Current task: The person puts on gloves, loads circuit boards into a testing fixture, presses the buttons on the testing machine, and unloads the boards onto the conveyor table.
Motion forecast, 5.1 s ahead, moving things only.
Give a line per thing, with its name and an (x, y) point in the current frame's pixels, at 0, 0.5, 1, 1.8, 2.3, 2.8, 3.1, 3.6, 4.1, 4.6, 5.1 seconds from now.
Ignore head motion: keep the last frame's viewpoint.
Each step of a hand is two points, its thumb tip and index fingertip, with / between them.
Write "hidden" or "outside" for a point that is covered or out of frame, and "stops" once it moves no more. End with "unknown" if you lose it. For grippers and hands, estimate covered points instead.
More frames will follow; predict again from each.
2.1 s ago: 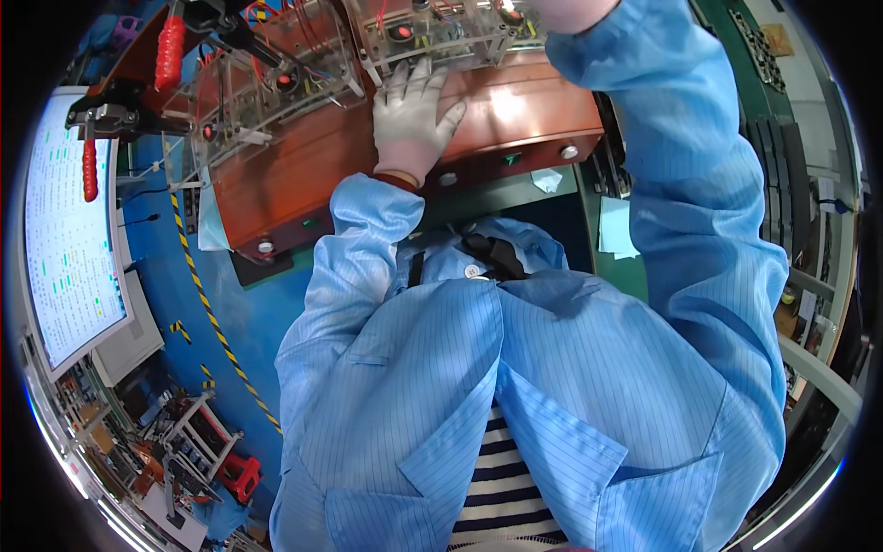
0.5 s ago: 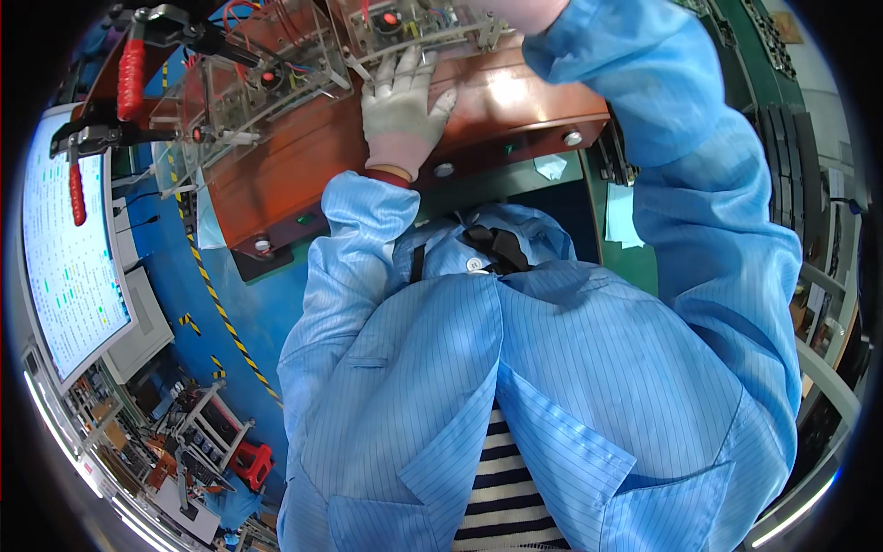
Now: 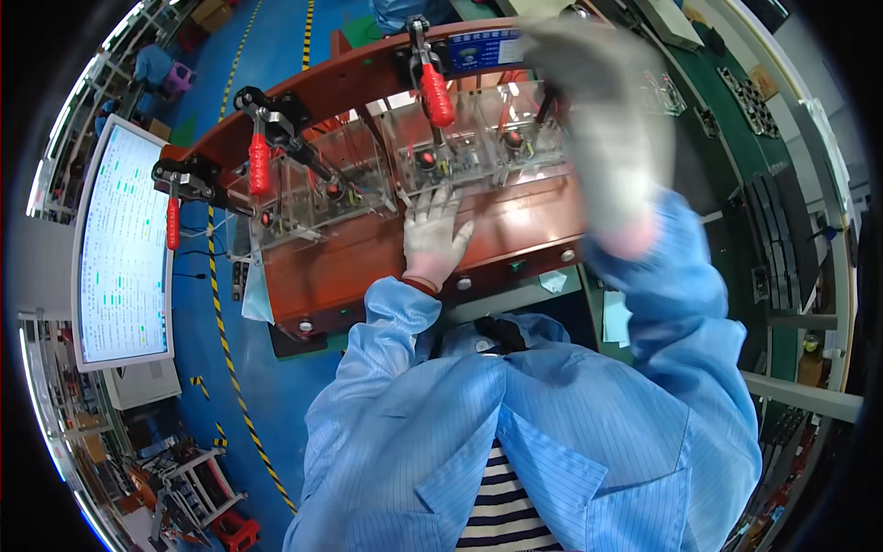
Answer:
pair of green circuit boards in metal frames: (665, 94) (665, 94) (665, 94) (665, 94) (665, 94) (665, 94) (665, 94) (665, 94) (640, 90) (638, 174) (652, 180)
left hand: (469, 218)/(455, 186) (454, 224)/(447, 193) (490, 239)/(499, 219) (507, 229)/(510, 215) (493, 225)/(496, 214) (498, 246)/(499, 237) (510, 246)/(511, 234) (628, 280)/(638, 247) (620, 276)/(630, 242) (618, 275)/(628, 245) (540, 250)/(535, 241)
right hand: (558, 101)/(538, 34) (714, 339)/(708, 346) unknown

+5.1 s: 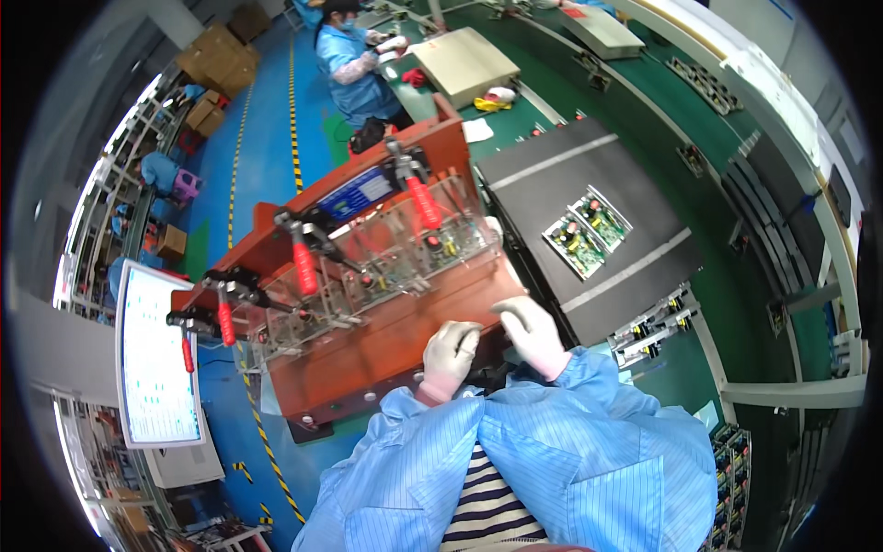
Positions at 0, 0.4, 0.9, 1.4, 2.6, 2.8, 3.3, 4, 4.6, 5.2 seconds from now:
left hand: (480, 338)/(477, 329) (418, 355)/(414, 352) (429, 349)/(423, 350) (429, 348)/(423, 349) (430, 347)/(424, 348) (430, 347)/(423, 348) (430, 346)/(424, 347) (445, 344)/(440, 344) (452, 351)/(447, 350) (428, 359)/(422, 357)
right hand: (505, 318)/(497, 310) (410, 352)/(410, 351) (431, 333)/(430, 334) (427, 328)/(431, 336) (430, 326)/(433, 333) (431, 326)/(434, 332) (431, 325)/(434, 332) (440, 318)/(448, 328) (454, 325)/(462, 332) (419, 339)/(427, 341)

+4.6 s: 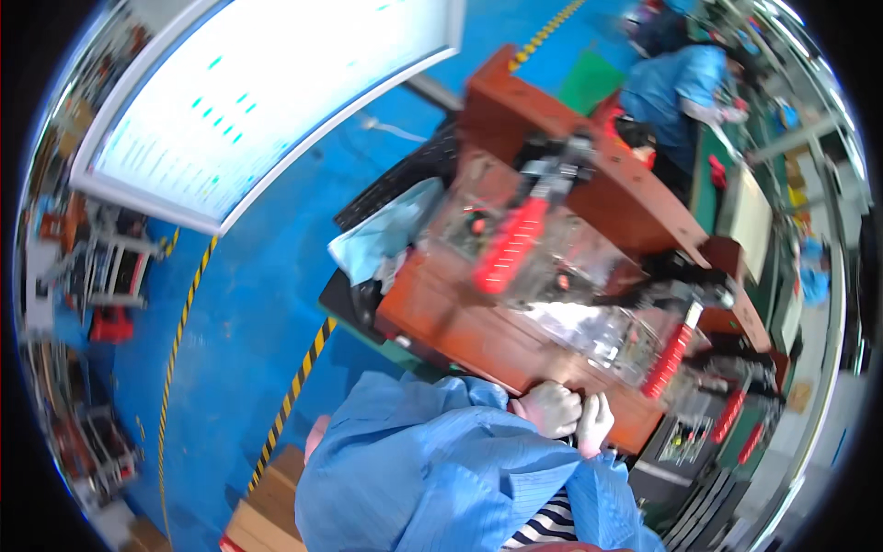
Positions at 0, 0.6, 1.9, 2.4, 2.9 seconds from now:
left hand: (574, 420)/(568, 411) (552, 404)/(547, 396) unknown
right hand: (586, 397)/(580, 403) (564, 384)/(562, 388) (562, 383)/(562, 386) unknown

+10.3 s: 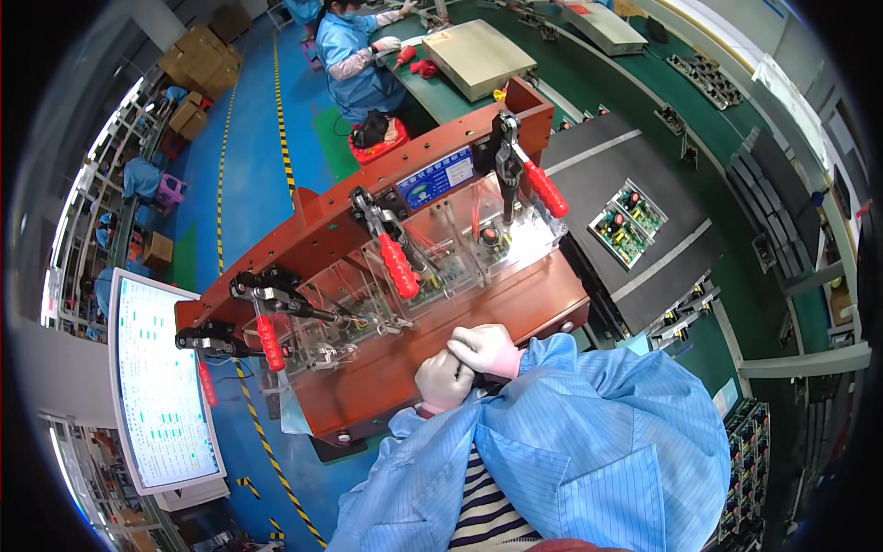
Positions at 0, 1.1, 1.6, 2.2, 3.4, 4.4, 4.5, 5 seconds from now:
right hand: (454, 346)/(465, 345) (456, 345)/(464, 346) (459, 343)/(466, 345) (471, 335)/(473, 337) (460, 314)/(466, 320) (466, 335)/(467, 332) stops

